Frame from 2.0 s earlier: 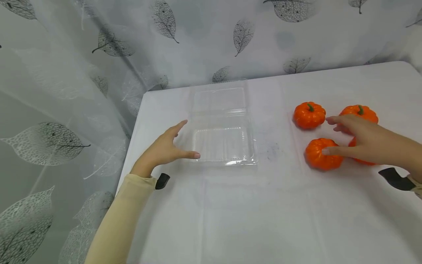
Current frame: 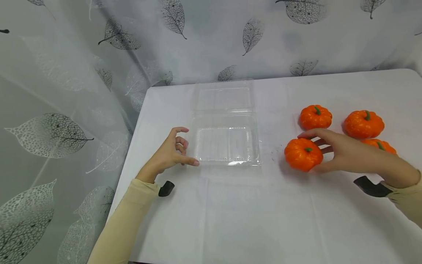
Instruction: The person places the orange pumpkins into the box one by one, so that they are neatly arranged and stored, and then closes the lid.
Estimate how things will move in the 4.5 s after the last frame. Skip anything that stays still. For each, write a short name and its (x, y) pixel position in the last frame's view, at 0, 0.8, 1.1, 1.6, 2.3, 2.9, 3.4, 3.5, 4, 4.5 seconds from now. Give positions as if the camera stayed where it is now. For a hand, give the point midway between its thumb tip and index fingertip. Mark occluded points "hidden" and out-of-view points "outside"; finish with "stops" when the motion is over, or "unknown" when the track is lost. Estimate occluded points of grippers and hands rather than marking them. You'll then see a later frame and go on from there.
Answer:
small orange pumpkin: (303, 154) (234, 131) (226, 131) (225, 138) (224, 139) (221, 138) (209, 135) stops
right hand: (306, 153) (239, 131) (229, 131) (227, 138) (234, 134) (234, 137) (221, 135) (220, 135) (235, 120) (292, 89)

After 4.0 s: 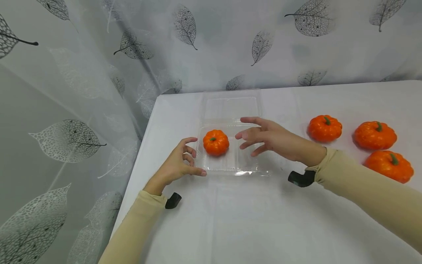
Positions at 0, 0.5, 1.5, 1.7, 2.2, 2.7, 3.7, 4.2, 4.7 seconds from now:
small orange pumpkin: (325, 128) (325, 128) (325, 128) (325, 128) (321, 127) (314, 126) (270, 131) (263, 123) (252, 131)
right hand: (244, 128) (302, 99) (330, 119) (329, 122) (325, 126) (319, 126) (278, 132) (269, 124) (259, 132)

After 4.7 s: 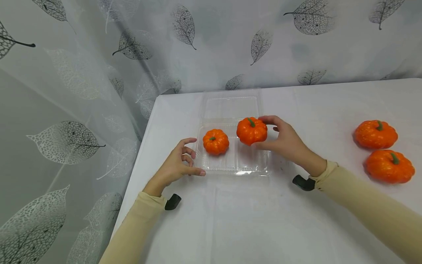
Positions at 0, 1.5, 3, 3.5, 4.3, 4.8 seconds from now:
small orange pumpkin: (252, 131) (248, 142) stops
right hand: (258, 132) (256, 142) (288, 133) (339, 136) (388, 138) (398, 154)

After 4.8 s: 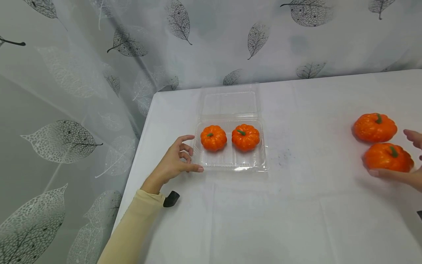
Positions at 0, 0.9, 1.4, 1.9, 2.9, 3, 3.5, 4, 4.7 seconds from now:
orange pumpkin: (388, 159) (388, 159) (387, 160) (367, 156) (313, 156) (308, 156) (271, 162) (243, 155) (218, 149)
right hand: (396, 147) (396, 158) (393, 157) (371, 155) (319, 155) (313, 155) (274, 160) (250, 151) (226, 145)

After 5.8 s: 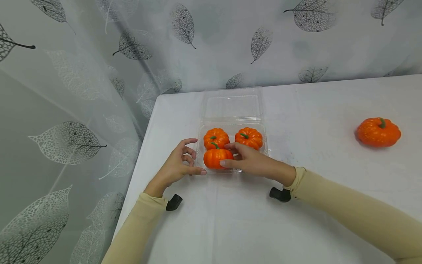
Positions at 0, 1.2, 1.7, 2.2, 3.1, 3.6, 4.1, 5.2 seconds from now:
right hand: (224, 155) (228, 156) (225, 156) (224, 156) (265, 150) (331, 123) (373, 114) (387, 129)

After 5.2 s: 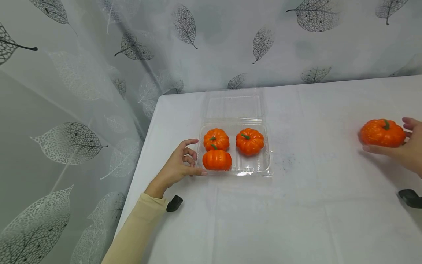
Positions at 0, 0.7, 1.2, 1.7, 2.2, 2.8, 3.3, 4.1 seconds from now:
orange pumpkin: (382, 133) (382, 133) (372, 134) (344, 139) (319, 146) (293, 159) (275, 165) (257, 157)
right hand: (392, 131) (391, 133) (380, 133) (350, 137) (326, 144) (303, 155) (283, 160) (266, 155)

